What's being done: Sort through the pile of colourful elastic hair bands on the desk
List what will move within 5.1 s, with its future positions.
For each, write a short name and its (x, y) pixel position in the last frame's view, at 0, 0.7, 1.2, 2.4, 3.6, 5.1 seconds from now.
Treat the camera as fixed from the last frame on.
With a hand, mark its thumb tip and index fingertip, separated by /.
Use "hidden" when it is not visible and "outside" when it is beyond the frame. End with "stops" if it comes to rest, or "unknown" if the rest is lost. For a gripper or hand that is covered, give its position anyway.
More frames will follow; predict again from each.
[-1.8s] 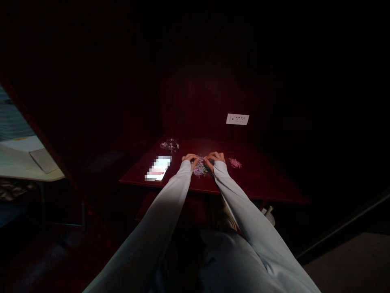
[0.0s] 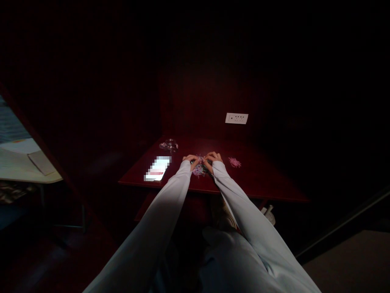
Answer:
right hand: (202, 159)/(202, 162) (203, 159)/(202, 162) (204, 159)/(202, 162) (211, 158)/(210, 160) (205, 156)/(203, 162) (204, 158)/(203, 162)

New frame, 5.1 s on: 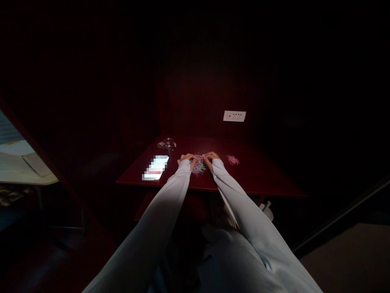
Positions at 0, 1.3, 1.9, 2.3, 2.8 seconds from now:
pink elastic hair band: hidden (203, 157) (207, 156) (217, 153) (238, 159)
right hand: (203, 156)/(202, 161) (202, 159)/(203, 163) (204, 157)/(206, 162) (220, 151)/(220, 157) (241, 153)/(240, 159)

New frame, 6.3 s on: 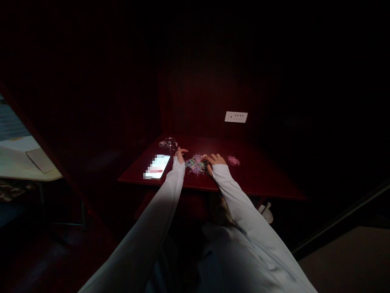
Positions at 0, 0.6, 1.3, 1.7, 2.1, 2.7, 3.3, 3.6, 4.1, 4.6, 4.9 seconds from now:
pile of colourful elastic hair bands: (196, 164) (195, 162) (200, 162) (199, 162) (200, 162) (201, 163) (203, 164) stops
left hand: (178, 148)/(188, 153) (176, 148)/(189, 152) (181, 147)/(191, 154) (185, 150)/(192, 156) (189, 153)/(194, 158) (190, 155)/(194, 159) (194, 159)/(197, 158) (197, 163)/(200, 158) (196, 161)/(199, 159) (199, 165)/(201, 160) (198, 166)/(200, 161)
right hand: (208, 165)/(203, 160) (197, 166)/(196, 160) (208, 155)/(207, 154) (207, 154)/(206, 154) (207, 155)/(206, 155) (209, 157)/(209, 152) (211, 160)/(209, 157) (208, 158)/(205, 157) (219, 150)/(214, 151) (227, 149)/(216, 151) (220, 147)/(210, 155)

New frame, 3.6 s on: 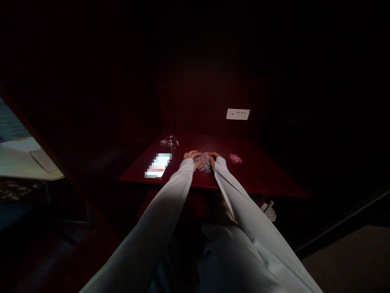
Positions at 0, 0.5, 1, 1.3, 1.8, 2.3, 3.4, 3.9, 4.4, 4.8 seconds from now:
left hand: (199, 161)/(202, 156) (198, 160)/(200, 158) (201, 163)/(202, 158) (200, 164)/(201, 159) (198, 159)/(197, 160) (195, 155)/(193, 155) (190, 157)/(193, 155) stops
right hand: (210, 157)/(207, 155) (221, 148)/(215, 148) (228, 146)/(217, 148) (221, 145)/(212, 153) (218, 147)/(211, 154) (217, 148)/(210, 155) (217, 150)/(210, 156) (211, 151)/(207, 159) (209, 152)/(204, 155) (208, 155)/(203, 156)

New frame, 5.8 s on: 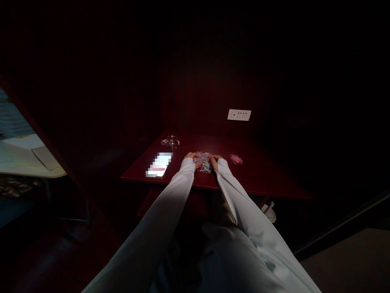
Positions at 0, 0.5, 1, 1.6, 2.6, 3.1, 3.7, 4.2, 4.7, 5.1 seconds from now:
right hand: (210, 156)/(206, 158) (210, 155)/(207, 156) (205, 158)/(204, 157) (202, 161)/(204, 162) (204, 158)/(205, 162) (203, 156)/(203, 157) stops

